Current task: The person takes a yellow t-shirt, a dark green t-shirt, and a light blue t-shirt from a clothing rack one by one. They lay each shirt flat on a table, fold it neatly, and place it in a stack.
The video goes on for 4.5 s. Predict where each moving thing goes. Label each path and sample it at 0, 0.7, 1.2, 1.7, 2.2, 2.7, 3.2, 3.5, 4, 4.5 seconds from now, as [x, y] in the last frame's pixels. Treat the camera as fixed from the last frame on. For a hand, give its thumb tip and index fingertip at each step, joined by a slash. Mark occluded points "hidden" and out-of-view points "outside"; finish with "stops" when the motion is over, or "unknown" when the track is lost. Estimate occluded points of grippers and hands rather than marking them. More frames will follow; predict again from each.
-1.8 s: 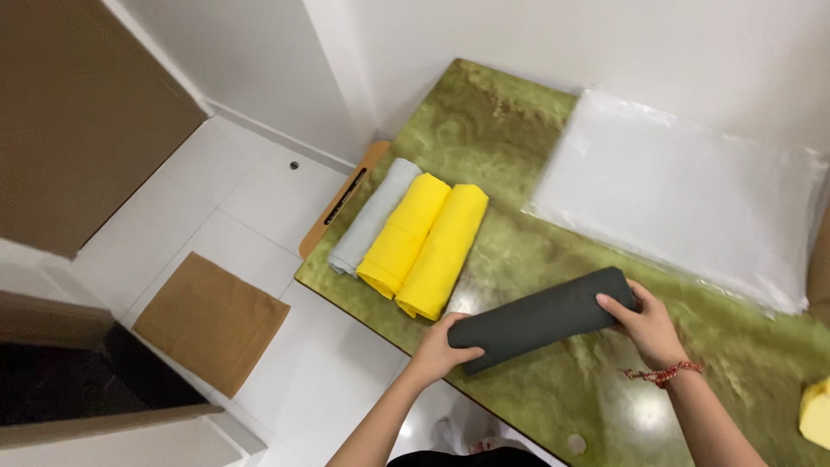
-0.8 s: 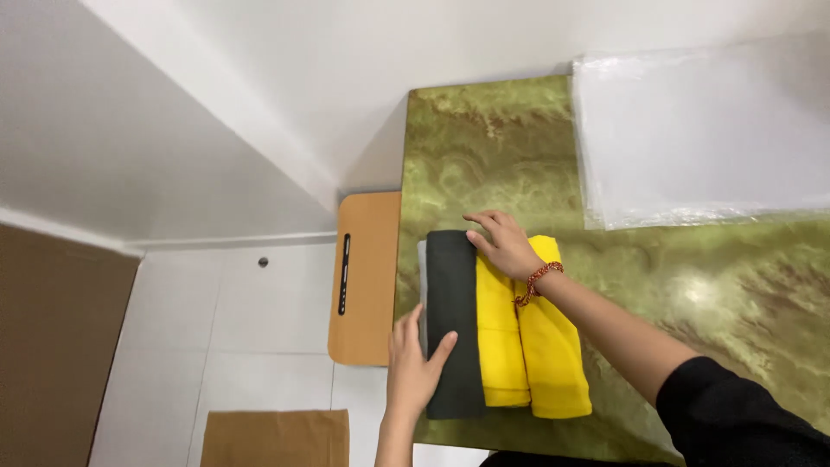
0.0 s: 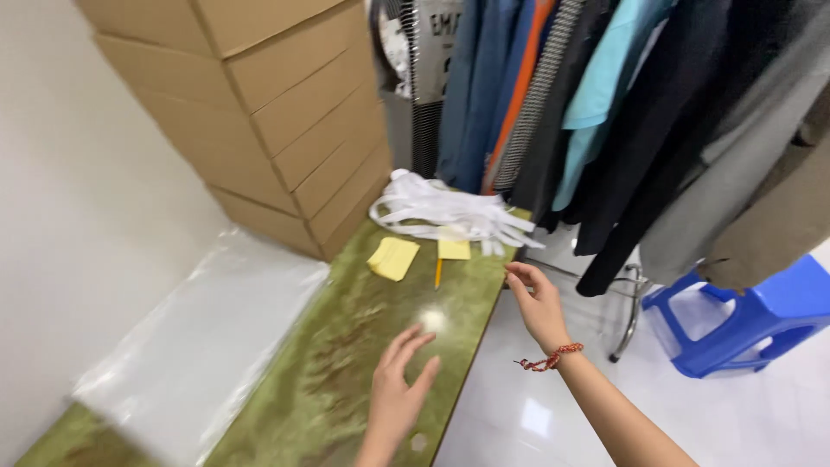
light blue polo t-shirt: [600, 84] [600, 84] [608, 49] [614, 65] [603, 71] [613, 79] [633, 92] [651, 95] [630, 152] [671, 175]
left hand: [435, 360]/[433, 337] [633, 77]/[641, 83] outside outside outside outside outside outside outside [695, 2]/outside
right hand: [510, 277]/[504, 268] [755, 161]/[726, 167] [705, 24]/[697, 11] [658, 7]/outside [649, 17]/[652, 13] [654, 14]/[660, 13] outside/[700, 6] outside/[729, 5] [699, 15]/[705, 30] [750, 15]/[769, 24]

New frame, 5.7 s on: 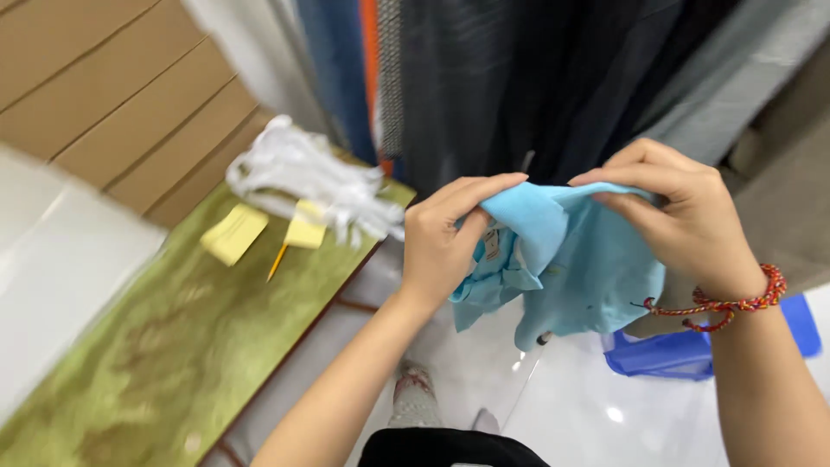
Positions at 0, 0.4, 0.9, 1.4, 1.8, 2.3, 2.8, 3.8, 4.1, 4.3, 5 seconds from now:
light blue polo t-shirt: [571, 259] [455, 340] [335, 407] outside outside outside outside outside outside outside outside
left hand: [484, 207]/[521, 180] [414, 266]/[432, 247] [275, 407]/[288, 372] outside outside outside outside outside outside outside outside
right hand: [595, 192]/[579, 181] [473, 270]/[461, 245] [291, 419]/[275, 391] [264, 434]/[283, 421] outside outside outside outside outside outside outside

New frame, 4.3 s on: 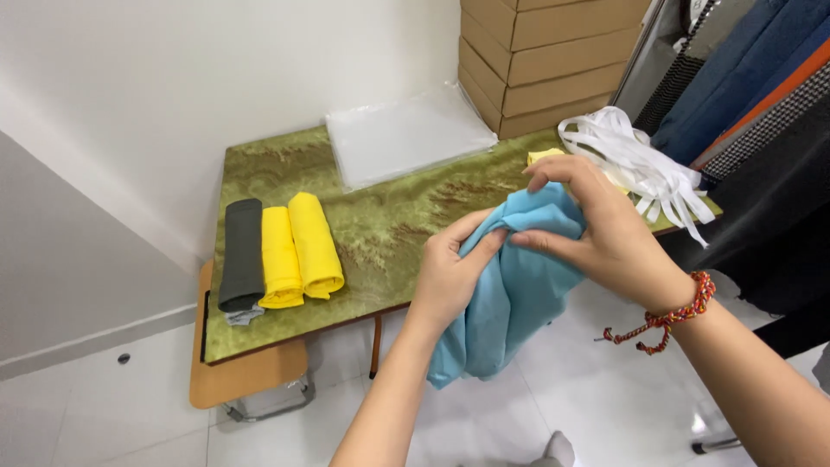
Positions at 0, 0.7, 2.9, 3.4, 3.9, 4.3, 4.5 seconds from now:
light blue polo t-shirt: [514, 285] [548, 287] [471, 256] [488, 198] [460, 159] [439, 170] [435, 176]
left hand: [502, 227]/[509, 207] [469, 247]/[480, 245] [356, 273]/[342, 256] [343, 216]/[342, 209] [332, 146]/[331, 147] [351, 172]/[347, 175] [349, 177]/[342, 184]
right hand: [517, 234]/[530, 190] [563, 204]/[581, 183] unknown

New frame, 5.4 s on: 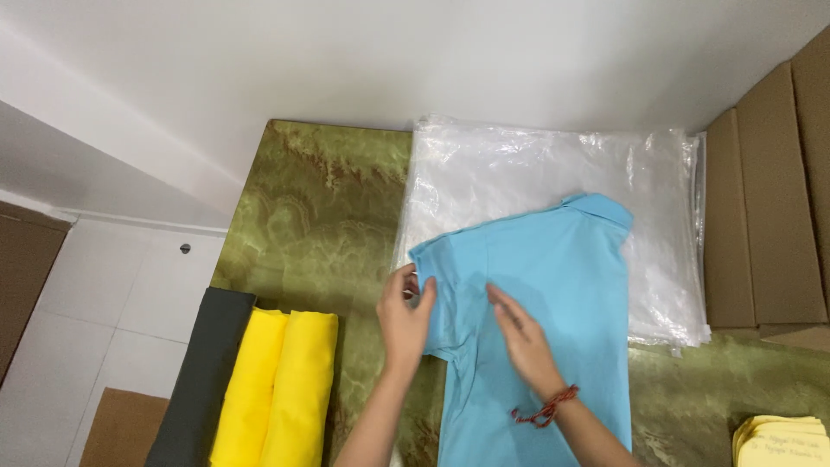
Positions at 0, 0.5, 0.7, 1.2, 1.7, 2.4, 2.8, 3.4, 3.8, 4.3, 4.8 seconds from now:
light blue polo t-shirt: [538, 331] [553, 353] [548, 361] [541, 356] [545, 354] [551, 326] [544, 358] [538, 370] [539, 403] [538, 417] [539, 457]
left hand: [432, 284]/[423, 273] [525, 387]/[517, 347] [487, 409]/[464, 350] [452, 378]/[447, 357] [450, 313]/[452, 308] [514, 248]/[513, 230] [500, 276]/[506, 271] [491, 288]/[503, 275] [485, 339]/[500, 335] [493, 334]/[497, 303] [486, 389]/[491, 380]
right hand: [497, 310]/[487, 289] [563, 351]/[593, 314] [569, 346]/[588, 307] [512, 237]/[517, 239] [624, 221]/[642, 227] [613, 234]/[620, 213] [604, 284]/[608, 288] [599, 306]/[605, 285] [618, 361]/[609, 361] [596, 369]/[598, 309] [617, 399]/[600, 387]

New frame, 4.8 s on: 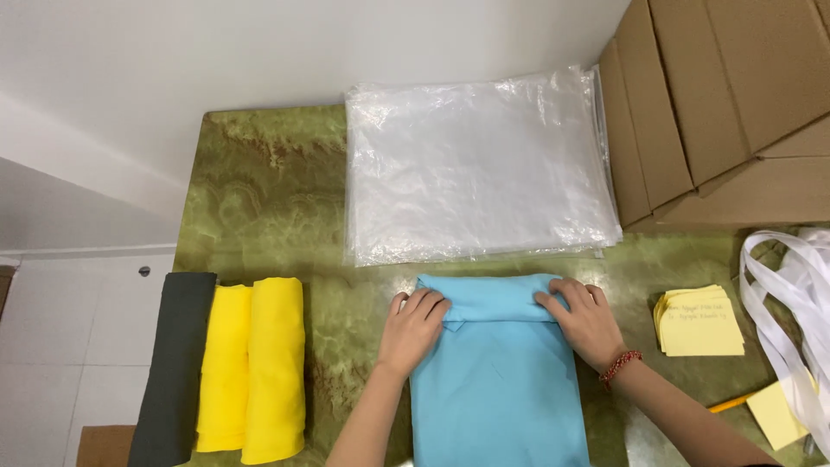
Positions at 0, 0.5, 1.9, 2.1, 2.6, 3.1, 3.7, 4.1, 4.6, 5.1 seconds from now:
light blue polo t-shirt: [497, 363] [492, 379] [491, 400] [487, 400] [488, 412] [480, 424] [481, 440] [468, 434] [462, 458] outside
left hand: [444, 316]/[446, 307] [441, 319]/[436, 274] [424, 335]/[431, 313] [419, 333]/[426, 326] [434, 360]/[428, 314] [423, 378]/[431, 370] [447, 406]/[442, 349] [451, 437]/[443, 397] outside/[410, 392] outside/[361, 434]
right hand: [556, 302]/[541, 295] [537, 317]/[534, 271] [540, 330]/[530, 291] [541, 318]/[535, 304] [531, 353]/[535, 312] [547, 375]/[536, 338] [532, 402]/[535, 345] [541, 408]/[538, 385] [526, 419]/[558, 371] [469, 436]/[493, 394]

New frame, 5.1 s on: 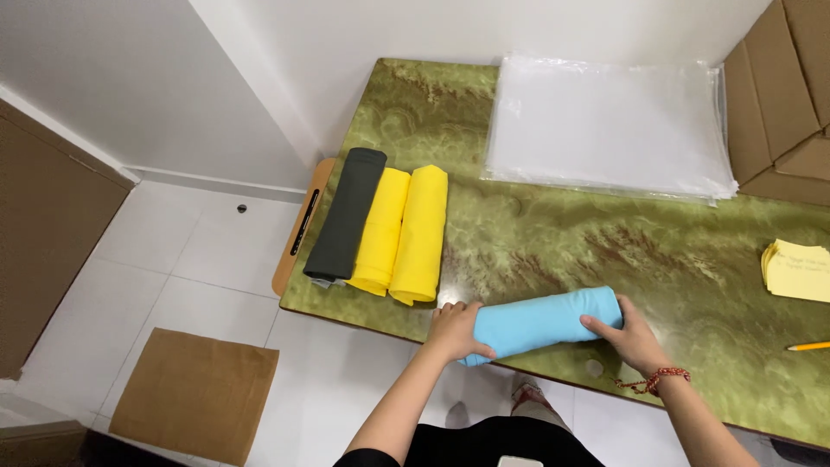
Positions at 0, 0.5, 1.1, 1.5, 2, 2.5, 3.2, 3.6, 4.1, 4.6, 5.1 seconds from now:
light blue polo t-shirt: [539, 324] [431, 240] [383, 216] [382, 201] [412, 204] [412, 204] hidden hidden hidden hidden hidden
left hand: [497, 356]/[481, 307] [418, 295]/[393, 276] [382, 264]/[356, 254] [403, 261]/[393, 232] [475, 269]/[473, 234] [739, 329]/[768, 307] outside outside unknown
right hand: [582, 320]/[602, 299] [461, 185]/[486, 170] [410, 180]/[416, 157] [397, 224]/[382, 200] [531, 254]/[542, 216] outside unknown

